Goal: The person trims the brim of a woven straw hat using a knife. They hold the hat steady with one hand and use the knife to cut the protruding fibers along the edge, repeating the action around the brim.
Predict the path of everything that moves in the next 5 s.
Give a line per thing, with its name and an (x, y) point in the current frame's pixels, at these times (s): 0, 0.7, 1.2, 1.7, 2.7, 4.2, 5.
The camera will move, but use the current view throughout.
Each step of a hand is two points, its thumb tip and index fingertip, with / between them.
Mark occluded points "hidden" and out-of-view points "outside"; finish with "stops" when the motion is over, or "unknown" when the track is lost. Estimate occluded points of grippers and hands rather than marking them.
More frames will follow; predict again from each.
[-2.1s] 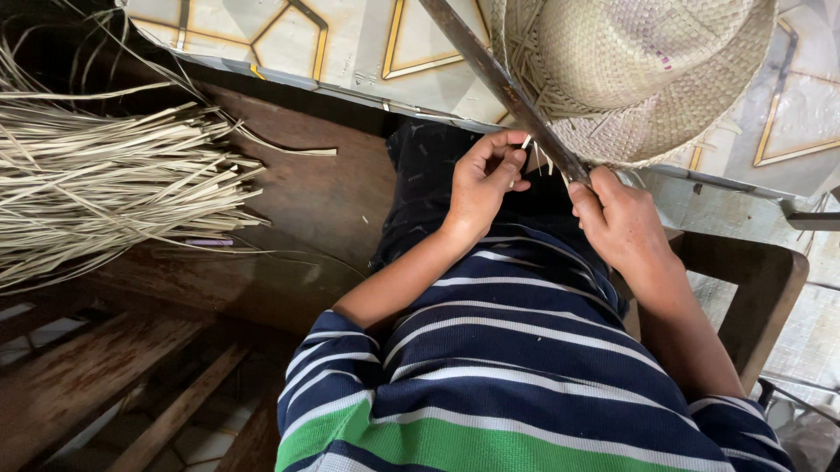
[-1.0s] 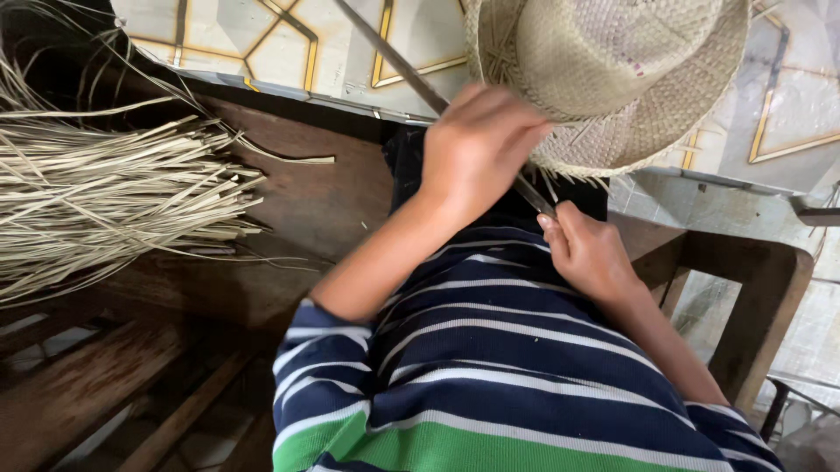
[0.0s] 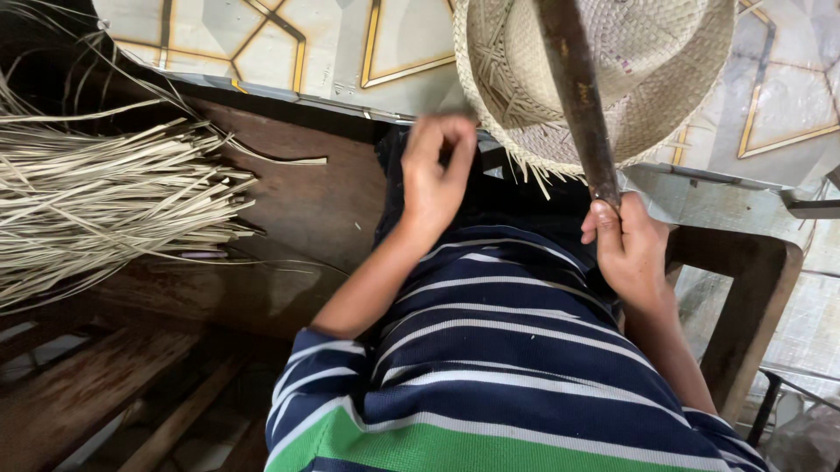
long dark-bladed knife: (580, 98) (496, 97) (482, 102) (473, 99) (447, 106) (550, 88) (511, 95)
woven straw hat: (597, 58) (595, 47) (585, 48) (584, 47) (564, 58) (630, 40) (626, 47)
left hand: (471, 132)/(472, 132) (503, 165)/(501, 153) (485, 152)/(482, 135) (487, 162)/(484, 142) (478, 149)/(473, 128) (527, 139)/(524, 122) (525, 151)/(524, 140)
right hand: (599, 198)/(591, 225) (553, 193)/(556, 212) (543, 191)/(549, 211) (533, 191)/(541, 210) (533, 211)/(547, 223) (585, 184)/(581, 206) (562, 185)/(571, 205)

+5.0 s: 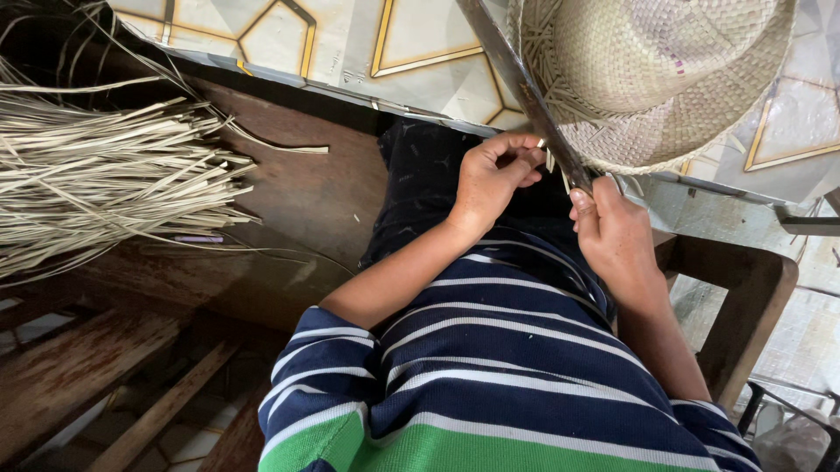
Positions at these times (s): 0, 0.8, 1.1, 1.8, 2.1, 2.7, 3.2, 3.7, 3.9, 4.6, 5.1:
long dark-bladed knife: (528, 96) (475, 77) (564, 97) (511, 90) (511, 90) (506, 87) (479, 45) (513, 87) (506, 89) (497, 90) (490, 83)
woven straw hat: (648, 55) (643, 53) (643, 53) (642, 52) (638, 51) (633, 50) (641, 46) (624, 47) stops
left hand: (538, 154)/(538, 143) (525, 102)/(531, 91) (519, 157)/(521, 141) (519, 145)/(518, 134) (518, 146)/(517, 134) (512, 134)/(514, 131) (547, 84)/(604, 80) (513, 143)/(514, 134) (505, 145)/(506, 138) (508, 147)/(507, 135) (509, 155)/(509, 148)
right hand: (573, 191)/(580, 212) (562, 219)/(567, 227) (589, 199)/(586, 219) (562, 189)/(568, 206) (560, 186)/(563, 207) (552, 192)/(558, 210) (566, 211)/(573, 223) (564, 192)/(563, 214) (559, 190)/(559, 212) (551, 190)/(552, 212) (542, 186)/(549, 204)

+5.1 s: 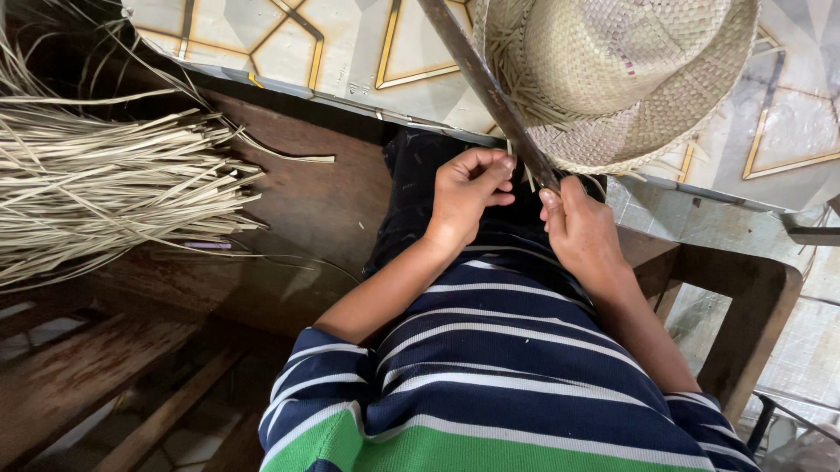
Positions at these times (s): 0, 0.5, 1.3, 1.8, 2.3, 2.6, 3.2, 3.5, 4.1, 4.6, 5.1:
long dark-bladed knife: (491, 94) (399, 115) (611, 87) (587, 100) (522, 106) (515, 105) (510, 103) (477, 101) (545, 108) (531, 110) (520, 102)
woven straw hat: (617, 56) (612, 59) (605, 58) (650, 72) (649, 79) (647, 76) (652, 74) (645, 71) stops
left hand: (510, 164)/(510, 156) (567, 104)/(536, 122) (500, 127)/(481, 128) (525, 153)/(523, 147) (530, 165)/(528, 154) (531, 165)/(528, 154) (530, 181)/(530, 173) (545, 138)/(548, 137) (532, 173)/(538, 162) (531, 173)/(532, 161) (519, 165)/(523, 146)
right hand: (543, 193)/(549, 211) (526, 228)/(545, 235) (615, 177)/(609, 187) (611, 201)/(615, 185) (567, 206)/(571, 221) (564, 208)/(567, 223) (561, 206)/(565, 220) (555, 219)/(561, 232) (582, 215)/(579, 232) (576, 212)/(573, 231) (569, 202)/(571, 218)

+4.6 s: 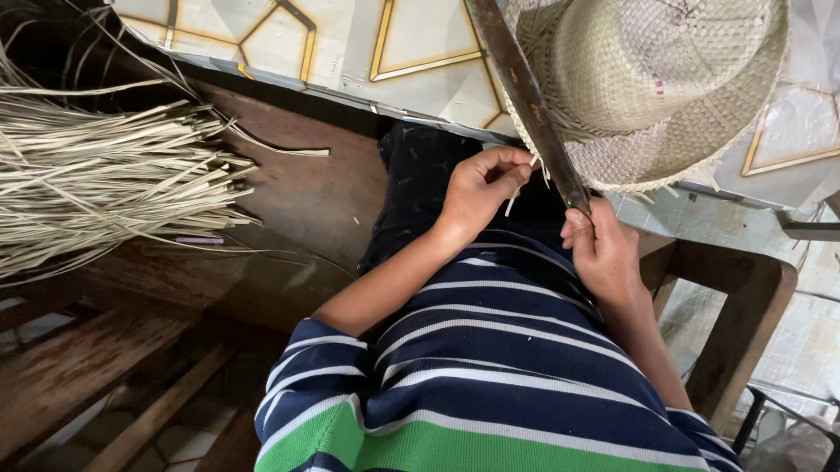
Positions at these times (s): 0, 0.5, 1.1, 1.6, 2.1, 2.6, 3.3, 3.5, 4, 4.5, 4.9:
long dark-bladed knife: (529, 105) (518, 97) (507, 95) (462, 82) (560, 102) (521, 102) (513, 100) (501, 100) (515, 85) (532, 101) (507, 97)
woven straw hat: (647, 68) (647, 63) (652, 60) (645, 61) (645, 61) (642, 61) (643, 62) (646, 61) (642, 61) (635, 59) (633, 59)
left hand: (529, 170)/(530, 157) (517, 162)/(521, 142) (522, 165)/(523, 156) (545, 98)/(572, 109) (529, 163)/(529, 146) (526, 165)/(525, 155) (527, 167)/(527, 158) (519, 167)/(524, 161) (560, 138)/(570, 121) (522, 155)/(523, 153) (523, 164)/(522, 155)
right hand: (574, 210)/(570, 228) (566, 199)/(569, 215) (557, 193)/(558, 211) (555, 224)/(561, 227) (586, 206)/(585, 222) (567, 206)/(567, 221) (562, 201)/(566, 215) (555, 203)/(560, 219) (574, 216)/(573, 226) (573, 206)/(571, 223) (563, 203)/(565, 219)

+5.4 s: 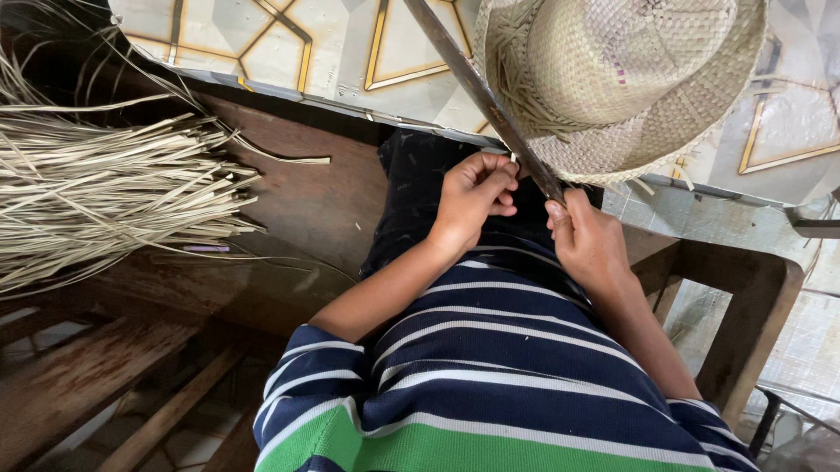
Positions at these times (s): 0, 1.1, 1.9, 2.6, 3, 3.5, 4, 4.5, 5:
long dark-bladed knife: (484, 101) (522, 109) (481, 99) (483, 100) (477, 100) (425, 107) (551, 100) (483, 102) (476, 99)
left hand: (510, 173)/(516, 167) (482, 152)/(485, 153) (507, 166)/(505, 157) (511, 172)/(509, 159) (509, 177)/(510, 175) (551, 144)/(552, 148) (490, 166)/(496, 157) (501, 158)/(501, 152) (499, 163)/(500, 154)
right hand: (552, 204)/(556, 217) (570, 216)/(569, 235) (548, 205)/(552, 220) (544, 204)/(551, 218) (542, 204)/(549, 216) (530, 227)/(543, 232) (582, 210)/(575, 231) (551, 206)/(557, 222) (546, 204)/(553, 218)

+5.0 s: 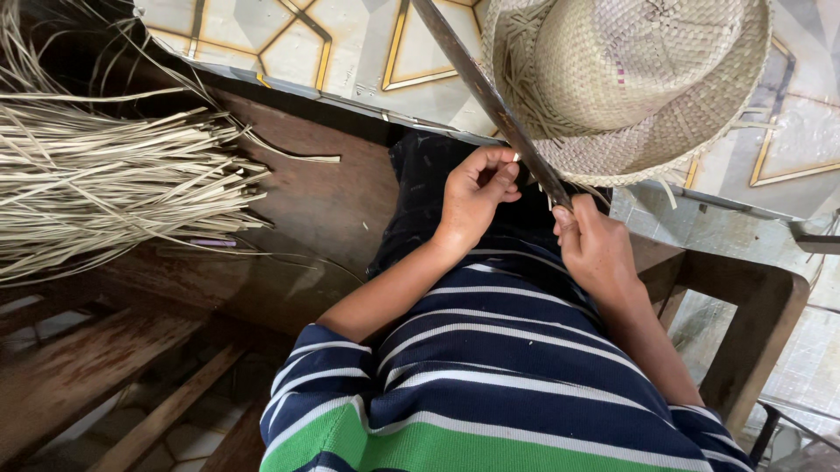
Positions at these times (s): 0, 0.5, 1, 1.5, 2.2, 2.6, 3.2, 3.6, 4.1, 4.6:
long dark-bladed knife: (492, 104) (491, 108) (408, 111) (526, 135) (532, 93) (501, 94) (501, 91) (486, 88) (466, 84) (425, 75)
woven straw hat: (627, 66) (618, 73) (618, 73) (677, 52) (630, 47) (623, 46) (623, 46) (624, 48) (621, 50) (636, 40)
left hand: (513, 167)/(514, 158) (509, 160)/(510, 160) (523, 131)/(542, 137) (534, 23)/outside (518, 148)/(517, 141) (514, 147)/(513, 137) (514, 152)/(513, 137) (511, 156)/(510, 139) (501, 150)/(498, 146) (535, 120)/(554, 94)
right hand: (558, 210)/(565, 224) (555, 220)/(562, 233) (540, 241)/(555, 245) (572, 231)/(579, 242) (580, 192)/(578, 212) (563, 191)/(573, 203) (558, 186)/(566, 198) (549, 187)/(561, 195) (538, 199)/(548, 206) (553, 232)/(557, 237)

